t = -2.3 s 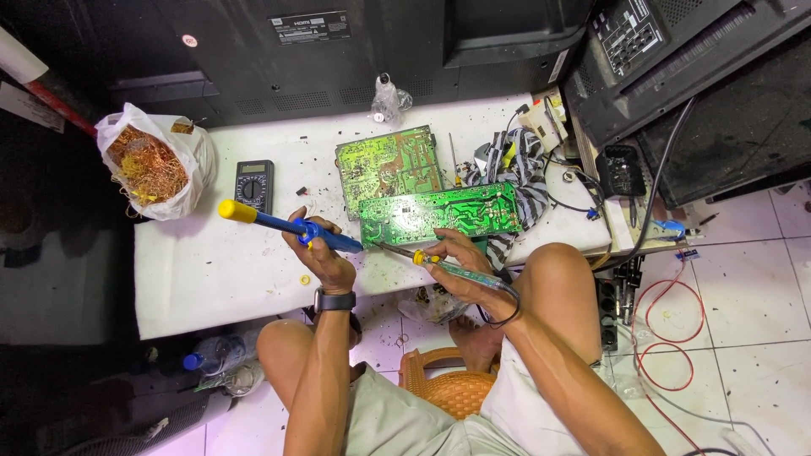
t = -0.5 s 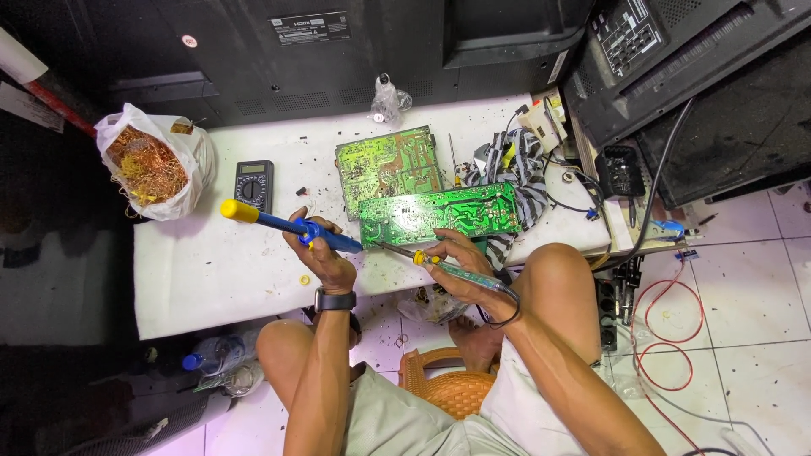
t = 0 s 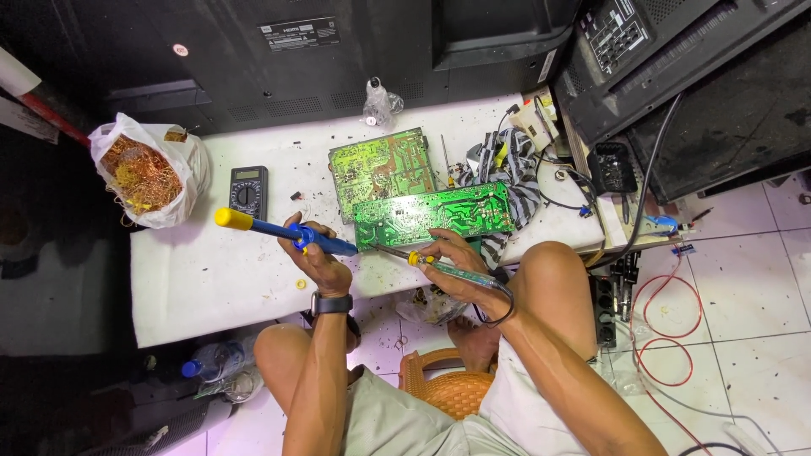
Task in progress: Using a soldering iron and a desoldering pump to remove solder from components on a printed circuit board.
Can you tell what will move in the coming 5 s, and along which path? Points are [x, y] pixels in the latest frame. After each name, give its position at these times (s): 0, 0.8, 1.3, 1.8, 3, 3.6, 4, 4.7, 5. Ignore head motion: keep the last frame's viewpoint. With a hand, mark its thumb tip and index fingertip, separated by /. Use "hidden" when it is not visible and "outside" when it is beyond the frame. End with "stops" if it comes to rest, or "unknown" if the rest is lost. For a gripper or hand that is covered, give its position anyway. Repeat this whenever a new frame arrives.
blue and yellow desoldering pump: [290, 234] [290, 233] [289, 234] [288, 233] [289, 234] [289, 233] [289, 234] [288, 234] [268, 248]
left hand: [308, 245]/[296, 218] [310, 243]/[296, 217] [309, 245]/[296, 217] [309, 244]/[294, 217] [309, 244]/[294, 217] [309, 243]/[295, 217] [308, 244]/[295, 218] [309, 243]/[294, 217] [288, 257]/[272, 225]

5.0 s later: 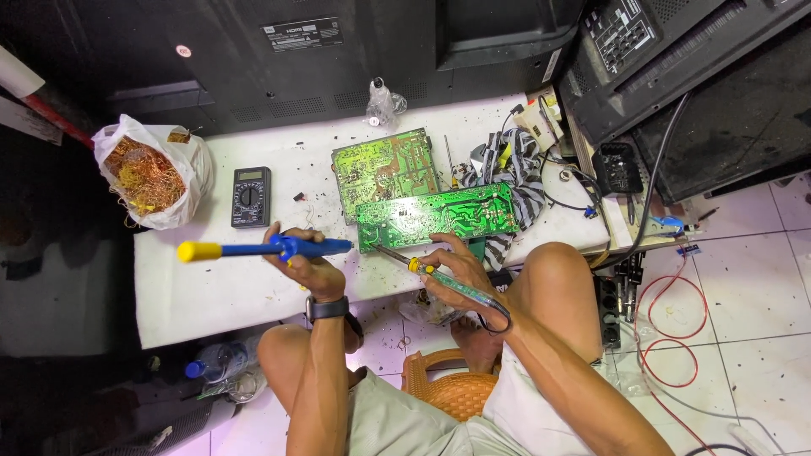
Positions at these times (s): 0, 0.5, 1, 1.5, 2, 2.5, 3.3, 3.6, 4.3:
left hand: [291, 258]/[275, 227] [307, 256]/[289, 226] stops

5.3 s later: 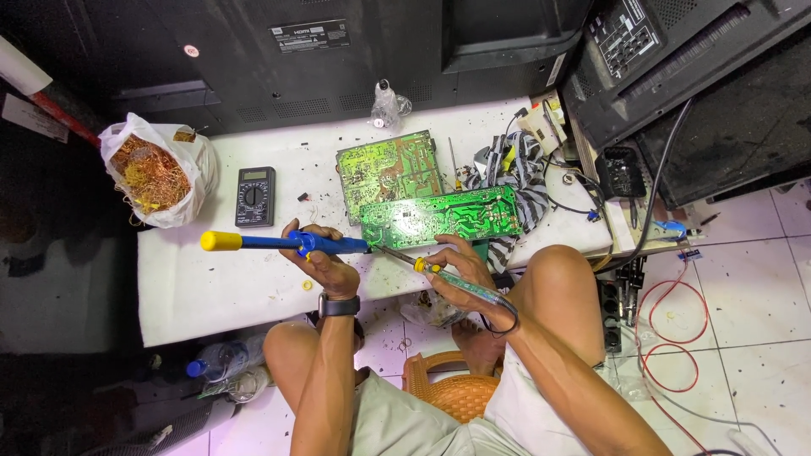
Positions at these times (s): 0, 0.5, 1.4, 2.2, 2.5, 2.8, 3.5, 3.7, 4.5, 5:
blue and yellow desoldering pump: [288, 243] [288, 244] [289, 244] [290, 244] [292, 243] [296, 241] [318, 272] [391, 287] [401, 290] [383, 287]
soldering iron with yellow collar: [441, 274] [442, 275] [441, 272] [442, 269] [442, 269] [443, 269] [467, 257] [476, 240] [477, 242] [440, 241]
left hand: [311, 256]/[294, 224] [311, 255]/[293, 225] [314, 255]/[295, 224] [313, 256]/[294, 225] [316, 254]/[297, 224] [319, 254]/[302, 221] [356, 270]/[317, 248] [398, 291]/[391, 274] [403, 289]/[410, 284] [405, 287]/[408, 276]
right hand: [430, 278]/[429, 262] [431, 279]/[430, 263] [431, 278]/[426, 262] [431, 275]/[427, 259] [431, 274]/[427, 258] [431, 275]/[427, 257] [450, 253]/[452, 237] [468, 236]/[465, 226] [470, 230]/[464, 225] [430, 232]/[426, 226]

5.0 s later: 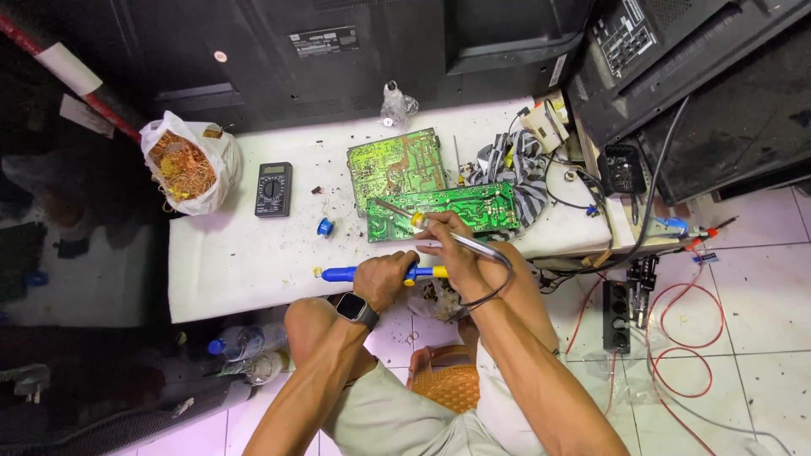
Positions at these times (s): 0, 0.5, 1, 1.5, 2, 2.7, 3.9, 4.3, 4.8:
blue and yellow desoldering pump: [387, 274] [401, 268] [385, 243] [357, 240] [353, 235] [355, 232] [360, 228] stops
soldering iron with yellow collar: [438, 229] [448, 230] [505, 240] [461, 265] [470, 265] [461, 266] stops
left hand: [407, 274]/[410, 264] [431, 270]/[432, 261] [398, 243]/[392, 231] [380, 241]/[359, 233] [378, 231]/[365, 218] [380, 231]/[368, 220] [380, 229]/[370, 220] [385, 235]/[372, 225] [387, 238]/[369, 223]
right hand: [429, 221]/[426, 216] [440, 221]/[435, 216] [494, 231]/[494, 222] [449, 260]/[449, 250] [457, 260]/[456, 251] [449, 263]/[451, 250] stops

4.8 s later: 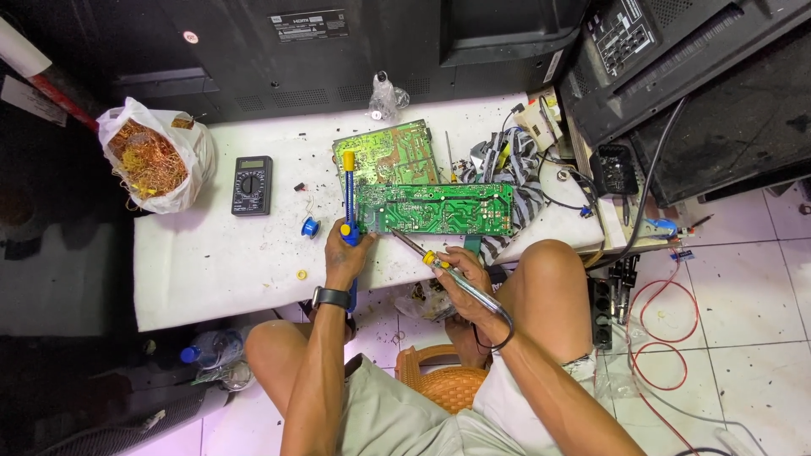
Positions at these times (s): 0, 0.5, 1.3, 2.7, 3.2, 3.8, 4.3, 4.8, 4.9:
soldering iron with yellow collar: [449, 270] [440, 283] [429, 294] [425, 298] [424, 298] [428, 294] [429, 294] [435, 287] [437, 285]
right hand: [437, 268]/[439, 255] [430, 285]/[433, 269] [419, 293]/[421, 280] [413, 297]/[415, 283] [415, 299]/[416, 284] [417, 296]/[420, 281] [418, 296]/[423, 280] [423, 284]/[426, 271] [424, 283]/[427, 270]

